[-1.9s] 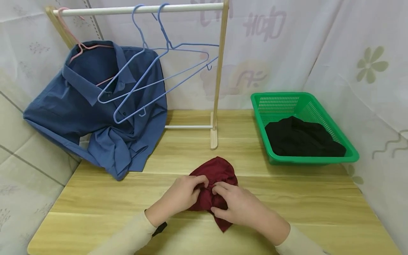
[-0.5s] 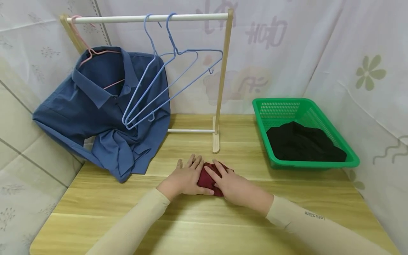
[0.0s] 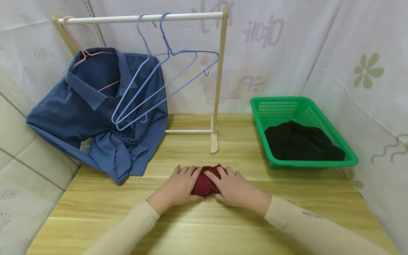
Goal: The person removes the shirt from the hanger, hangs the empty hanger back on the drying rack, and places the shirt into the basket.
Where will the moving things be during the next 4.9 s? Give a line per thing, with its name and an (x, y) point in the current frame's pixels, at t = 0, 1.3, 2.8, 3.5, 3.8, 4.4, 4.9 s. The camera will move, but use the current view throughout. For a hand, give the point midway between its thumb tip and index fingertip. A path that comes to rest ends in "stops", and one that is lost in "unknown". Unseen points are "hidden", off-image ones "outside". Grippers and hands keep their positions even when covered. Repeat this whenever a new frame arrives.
dark red shirt: (207, 181) (276, 111) (279, 138) (277, 133) (272, 131) stops
left hand: (211, 184) (276, 113) (300, 161) (278, 145) (256, 136) (208, 146) (191, 143)
right hand: (217, 184) (288, 108) (275, 140) (277, 118) (261, 122) (239, 147) (234, 140)

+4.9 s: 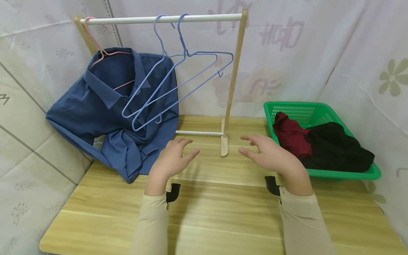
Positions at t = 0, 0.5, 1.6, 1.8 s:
left hand: (202, 146) (164, 143) (75, 87) unknown
right hand: (247, 144) (245, 120) (239, 82) unknown

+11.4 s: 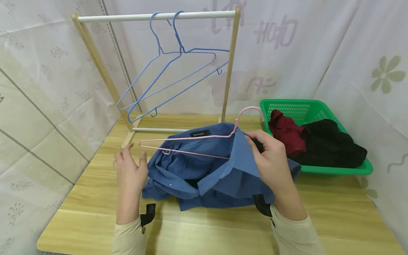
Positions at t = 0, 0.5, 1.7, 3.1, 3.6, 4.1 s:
pink hanger: (231, 135) (213, 138) (158, 130) (64, 102) (11, 62) hidden
left hand: (145, 148) (185, 144) (136, 143) (49, 148) outside unknown
right hand: (250, 139) (237, 132) (242, 140) (241, 122) (238, 77) unknown

